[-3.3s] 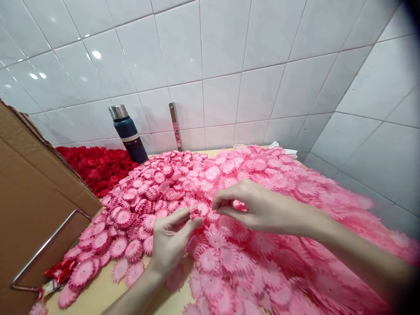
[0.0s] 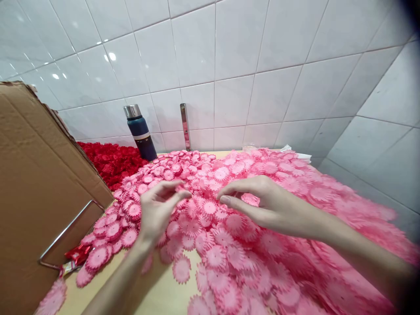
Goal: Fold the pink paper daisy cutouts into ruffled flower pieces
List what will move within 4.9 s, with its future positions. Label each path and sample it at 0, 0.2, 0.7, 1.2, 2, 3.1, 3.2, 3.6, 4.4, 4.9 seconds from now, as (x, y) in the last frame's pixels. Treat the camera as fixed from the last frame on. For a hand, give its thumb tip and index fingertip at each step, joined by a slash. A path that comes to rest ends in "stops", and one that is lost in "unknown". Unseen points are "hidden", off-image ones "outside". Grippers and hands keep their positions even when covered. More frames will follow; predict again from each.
pink paper daisy cutout: hidden hidden (159, 218) (211, 199) (209, 204) hidden hidden hidden hidden hidden
stack of pink daisy cutouts: hidden hidden hidden hidden hidden (198, 160) (211, 164) (228, 166) (216, 168) (183, 154)
left hand: (188, 191)/(184, 183) (152, 178)/(139, 161) (152, 216)/(162, 211) (212, 198)/(210, 198) (209, 204)/(203, 200) (197, 159)/(196, 160) (209, 166)/(209, 167) (226, 166)/(224, 152) (218, 172)/(217, 166) (185, 153)/(183, 155)
right hand: (224, 202)/(216, 207) (226, 204)/(221, 212) (223, 210)/(220, 218) (214, 204)/(214, 207) (212, 200)/(213, 207) (226, 184)/(219, 180) (228, 178)/(221, 158) (230, 179)/(231, 179) (226, 175)/(221, 171) (226, 178)/(220, 170)

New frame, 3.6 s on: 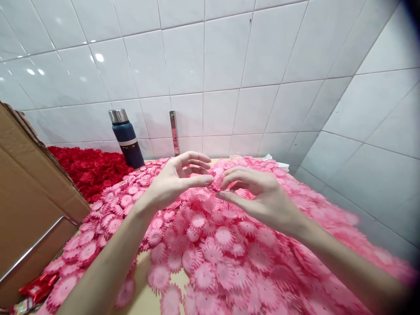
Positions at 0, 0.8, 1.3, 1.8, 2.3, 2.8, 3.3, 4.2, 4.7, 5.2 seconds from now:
stack of pink daisy cutouts: (217, 179) (205, 181) (172, 165) hidden hidden hidden hidden hidden hidden hidden
stack of pink daisy cutouts: hidden hidden hidden (228, 170) (232, 166) (228, 170) (218, 180) (193, 234) (195, 236) (193, 232)
left hand: (215, 180)/(213, 165) (208, 187)/(206, 180) (173, 165)/(172, 167) (221, 176)/(223, 173) (223, 177)/(229, 163) (231, 181)/(223, 172) (227, 175)/(223, 183) (194, 225)/(190, 221) (193, 229)/(190, 226) (194, 233)/(192, 224)
right hand: (220, 193)/(220, 192) (216, 189)/(210, 184) (216, 192)/(210, 183) (239, 178)/(239, 175) (235, 175)/(234, 172) (245, 169)/(234, 174) (235, 180)/(227, 187) (205, 236)/(200, 240) (203, 233)/(200, 241) (197, 236)/(201, 250)

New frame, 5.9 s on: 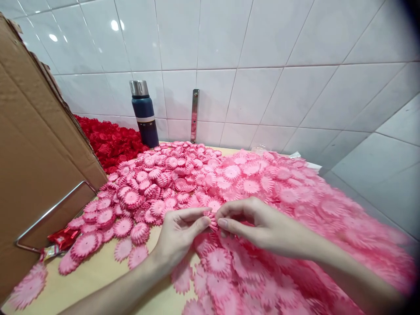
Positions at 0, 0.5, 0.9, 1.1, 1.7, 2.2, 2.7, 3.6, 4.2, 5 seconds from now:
left hand: (215, 219)/(218, 213) (216, 220)/(218, 211) (216, 219)/(216, 211) (219, 222)/(217, 216) (205, 209)/(202, 201) (213, 221)/(210, 212) (211, 218)/(206, 213) (218, 226)/(217, 232) (202, 214)/(200, 224) (220, 225)/(218, 231)
right hand: (218, 222)/(224, 238) (218, 228)/(219, 236) (218, 219)/(220, 231) (219, 220)/(224, 233) (222, 213)/(221, 223) (217, 221)/(217, 231) (222, 214)/(223, 224) (220, 223)/(219, 234) (243, 198)/(248, 208) (223, 226)/(218, 236)

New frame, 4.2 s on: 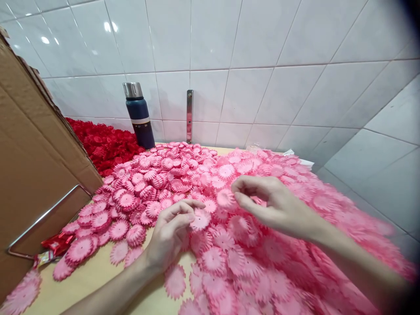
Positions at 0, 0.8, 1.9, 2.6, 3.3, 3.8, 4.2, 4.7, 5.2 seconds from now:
stack of pink daisy cutouts: (199, 220) (208, 223) (203, 225) (208, 225) (200, 232) (202, 227) (210, 225) stops
thin pink daisy cutout: hidden hidden hidden hidden (232, 191) (217, 209) hidden hidden hidden
left hand: (196, 215)/(195, 224) (213, 224)/(212, 230) (201, 220)/(202, 231) (208, 227)/(206, 239) (198, 227)/(192, 241) (204, 223)/(201, 233) (210, 222)/(209, 231) (210, 221)/(209, 228) (210, 223)/(209, 227)
right hand: (236, 197)/(241, 206) (216, 225)/(212, 235) (227, 210)/(233, 220) (211, 221)/(215, 233) (238, 190)/(244, 202) (221, 207)/(224, 219) (213, 224)/(225, 241) (213, 227)/(211, 236) (210, 224)/(211, 235)

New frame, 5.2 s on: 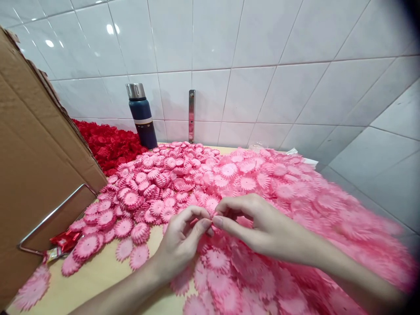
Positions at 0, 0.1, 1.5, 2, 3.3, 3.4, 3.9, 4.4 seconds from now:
stack of pink daisy cutouts: (212, 223) (213, 222) (213, 220) (211, 220) (213, 225) (214, 225) (199, 222) (210, 221)
left hand: (213, 220)/(212, 224) (212, 218)/(211, 224) (212, 218)/(211, 228) (211, 215)/(208, 228) (212, 226)/(214, 230) (212, 227)/(214, 231) (193, 218)/(195, 229) (217, 223)/(215, 229)
right hand: (213, 221)/(215, 232) (215, 216)/(220, 227) (217, 223)/(216, 233) (239, 188)/(244, 196) (217, 219)/(228, 232) (217, 221)/(228, 233) (244, 184)/(254, 196) (215, 223)/(221, 237)

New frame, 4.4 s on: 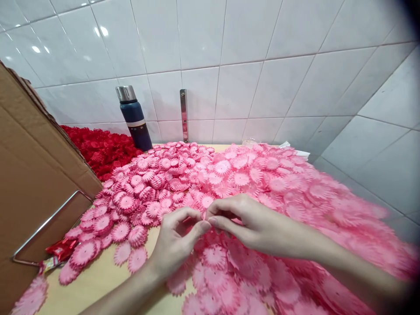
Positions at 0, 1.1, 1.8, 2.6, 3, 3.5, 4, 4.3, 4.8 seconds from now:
stack of pink daisy cutouts: (205, 219) (208, 219) (207, 219) (208, 219) (207, 219) (208, 209) (207, 225) (208, 220) (197, 210)
pink paper daisy cutout: hidden hidden hidden hidden hidden hidden hidden (176, 162) (170, 153)
left hand: (211, 220)/(210, 226) (208, 217)/(207, 221) (207, 218)/(206, 226) (206, 218)/(209, 220) (208, 218)/(207, 224) (209, 216)/(205, 224) (209, 223)/(208, 224) (206, 222)/(209, 218) (198, 212)/(196, 200)
right hand: (209, 220)/(215, 234) (211, 220)/(219, 233) (209, 221)/(217, 233) (211, 218)/(221, 231) (212, 222)/(213, 233) (228, 199)/(229, 210) unknown

